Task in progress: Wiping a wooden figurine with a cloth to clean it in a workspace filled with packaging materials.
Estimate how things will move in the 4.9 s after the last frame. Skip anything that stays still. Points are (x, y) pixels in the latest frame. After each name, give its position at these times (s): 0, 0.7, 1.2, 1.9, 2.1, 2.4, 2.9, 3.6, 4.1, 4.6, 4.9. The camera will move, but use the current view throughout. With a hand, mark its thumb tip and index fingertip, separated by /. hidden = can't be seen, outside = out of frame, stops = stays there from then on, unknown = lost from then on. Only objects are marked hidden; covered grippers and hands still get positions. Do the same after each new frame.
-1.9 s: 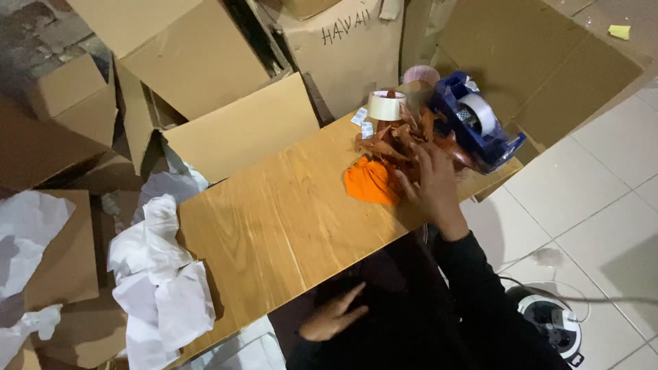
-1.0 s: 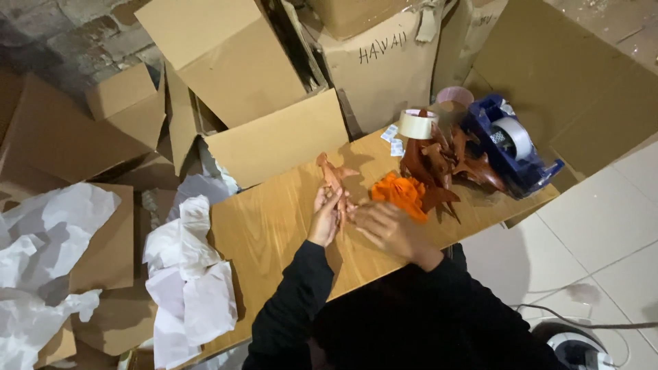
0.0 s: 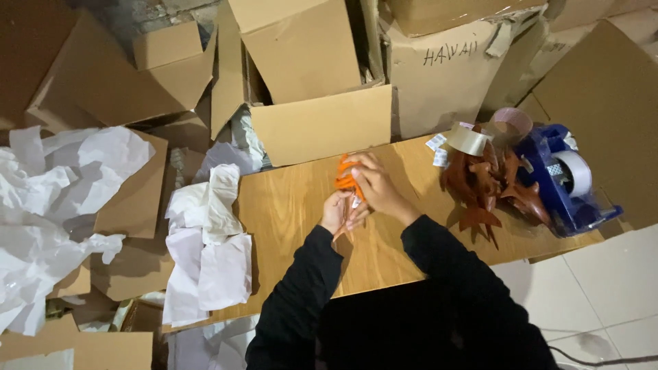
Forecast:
wooden hammerhead shark figurine: (349, 206) (367, 195) (367, 184) (340, 175) (347, 176) (339, 175) (351, 185) (365, 179) (372, 182) (373, 182) (357, 172)
orange cloth: (349, 176) (417, 156) (389, 163) (403, 157) (368, 165) (362, 179) (370, 164) (383, 182) (388, 180) (388, 179) (398, 168)
left hand: (348, 189)/(351, 205) (368, 192)/(368, 198) (381, 196)/(363, 171) (355, 181)/(332, 163) (357, 174)/(356, 177) (354, 179)/(346, 163) (340, 178)/(354, 190) (362, 184)/(363, 186) (371, 184)/(370, 194) (375, 179)/(375, 185) (361, 176)/(358, 175)
right hand: (353, 170)/(343, 175) (430, 138)/(422, 155) (370, 168)/(383, 152) (421, 144)/(407, 147) (376, 160)/(373, 164) (348, 177)/(355, 181) (364, 156)/(353, 169) (379, 148)/(379, 139) (386, 145)/(382, 137) (387, 144)/(381, 145) (413, 139)/(412, 131)

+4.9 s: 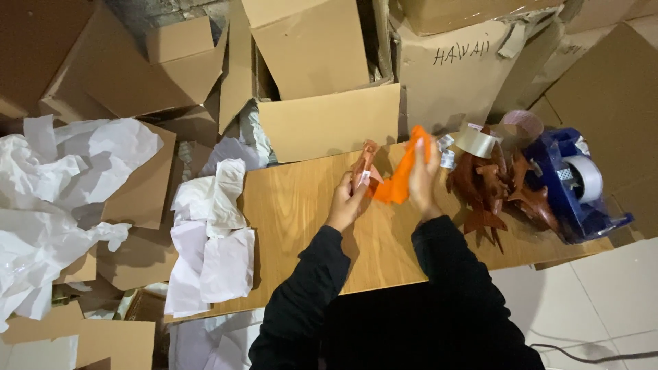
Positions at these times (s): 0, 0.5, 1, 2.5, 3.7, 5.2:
wooden hammerhead shark figurine: (363, 172) (355, 165) (348, 165) (327, 157) (355, 181) (364, 165)
orange cloth: (404, 169) (364, 160) (357, 164) (362, 199) (374, 167) (381, 179)
left hand: (367, 176)/(364, 175) (365, 190)/(354, 161) (363, 192)/(349, 160) (332, 165)/(324, 156) (364, 178)/(359, 171) (357, 174)/(361, 172)
right hand: (421, 140)/(420, 132) (361, 170)/(360, 147) (356, 178)/(353, 151) (356, 174)/(360, 173) (366, 177)/(371, 168) (380, 158)/(385, 153)

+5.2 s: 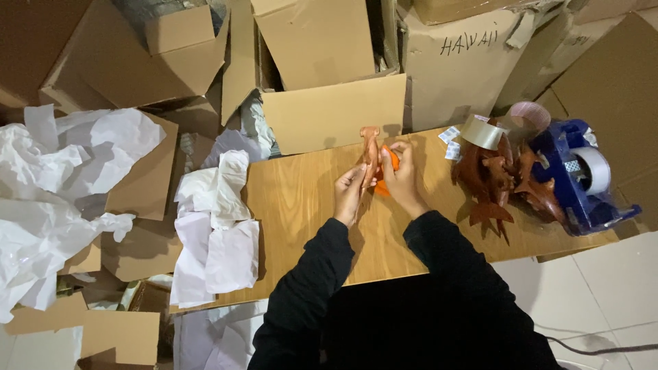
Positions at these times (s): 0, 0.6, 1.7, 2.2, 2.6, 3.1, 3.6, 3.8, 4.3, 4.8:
wooden hammerhead shark figurine: (370, 157) (374, 157) (365, 153) (350, 155) (347, 151) (333, 152) (322, 151) (320, 152) (308, 151) (320, 152)
orange cloth: (388, 172) (390, 171) (367, 170) (364, 166) (364, 172) (366, 193) (346, 180) (348, 187) (346, 180) (346, 177)
left hand: (363, 166)/(367, 165) (373, 173)/(371, 166) (365, 165)/(358, 152) (367, 164)/(357, 161) (359, 160)/(352, 159) (332, 152)/(340, 154) (322, 156)/(331, 165) (319, 156)/(328, 159) (311, 153)/(308, 157) (331, 158)/(315, 150)
right hand: (386, 150)/(392, 146) (404, 144)/(410, 140) (363, 175)/(362, 159) (359, 181)/(360, 157) (358, 180)/(359, 175) (362, 166)/(355, 173) (345, 177)/(340, 165) (342, 181)/(339, 173) (351, 179)/(349, 173) (347, 187)/(341, 167)

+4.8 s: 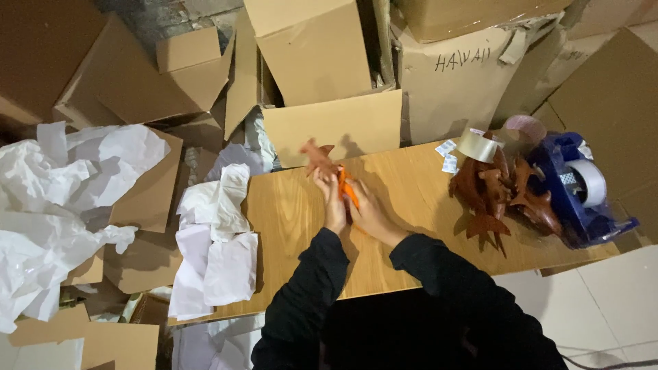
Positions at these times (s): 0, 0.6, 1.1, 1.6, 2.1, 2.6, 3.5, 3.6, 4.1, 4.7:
wooden hammerhead shark figurine: (323, 164) (320, 158) (354, 150) (348, 169) (352, 161) (346, 156) (358, 162) (357, 164) (355, 162) (360, 168)
orange cloth: (347, 189) (342, 204) (344, 170) (352, 157) (360, 140) (388, 140) (383, 142) (373, 151) (399, 139) (374, 151)
left hand: (333, 170)/(318, 163) (325, 169)/(320, 162) (353, 185)/(349, 176) (351, 181)/(343, 163) (350, 189)/(355, 161) (342, 190)/(349, 158) (346, 195)/(363, 165) (345, 195)/(361, 166) (342, 193)/(356, 162) (347, 195)/(366, 168)
right hand: (349, 198)/(343, 179) (340, 216)/(338, 205) (342, 186)/(341, 176) (356, 159)/(362, 168) (365, 133)/(357, 122) (412, 119)/(399, 124) (390, 125)/(392, 123) (366, 137)/(365, 133) (419, 114)/(407, 119) (369, 137)/(370, 144)

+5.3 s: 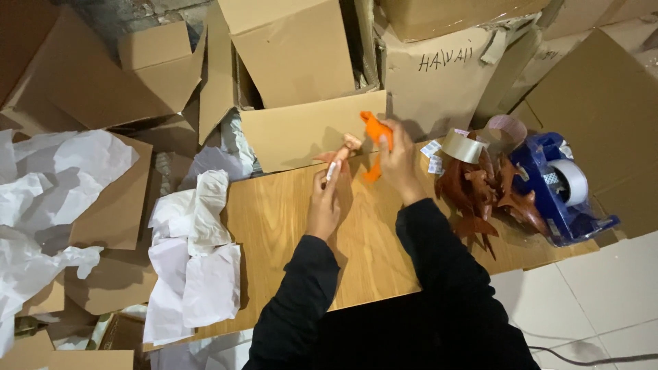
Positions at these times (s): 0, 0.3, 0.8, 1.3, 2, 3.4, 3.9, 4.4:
wooden hammerhead shark figurine: (337, 162) (337, 164) (341, 164) (338, 165) (331, 167) (303, 156) (320, 163) (322, 159)
orange cloth: (377, 138) (357, 150) (361, 152) (356, 145) (343, 147) (323, 179) (333, 151) (325, 156)
left hand: (331, 197)/(339, 164) (332, 197)/(342, 165) (333, 200)/(344, 165) (331, 199)/(341, 166) (329, 198)/(338, 163) (312, 180)/(300, 159) (329, 179)/(316, 159) (329, 181)/(316, 163)
right hand: (383, 135)/(382, 121) (354, 145)/(356, 132) (358, 140)/(357, 140) (355, 141)/(356, 133) (344, 157)/(342, 150) (324, 183)/(322, 179) (336, 165)/(329, 150) (335, 171)/(327, 162)

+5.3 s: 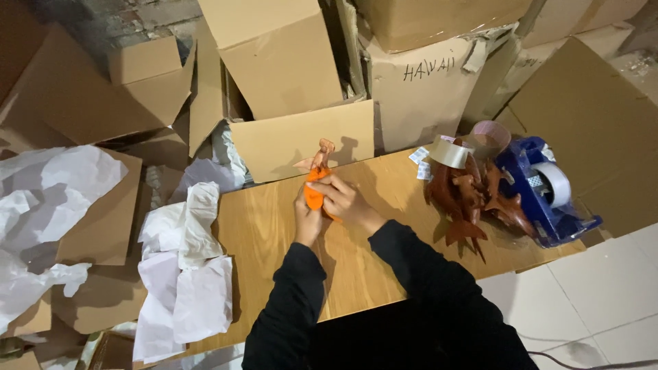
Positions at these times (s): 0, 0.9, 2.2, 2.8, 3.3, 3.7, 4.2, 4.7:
wooden hammerhead shark figurine: (319, 164) (323, 171) (329, 174) (338, 185) (330, 180) (316, 177) (321, 177) (315, 177)
orange cloth: (317, 188) (344, 167) (344, 165) (351, 168) (339, 175) (346, 171) (334, 177) (333, 158)
left hand: (319, 192)/(322, 179) (323, 190)/(314, 168) (327, 193)/(319, 170) (337, 196)/(340, 187) (332, 190)/(334, 184) (314, 186)/(319, 182) (318, 190)/(329, 189) (316, 189)/(322, 186)
right hand: (326, 190)/(311, 184) (354, 156)/(347, 150) (352, 151)/(353, 139) (346, 151)/(349, 153) (338, 154)/(337, 168) (375, 141)/(354, 130) (328, 165)/(323, 164) (335, 164)/(338, 160)

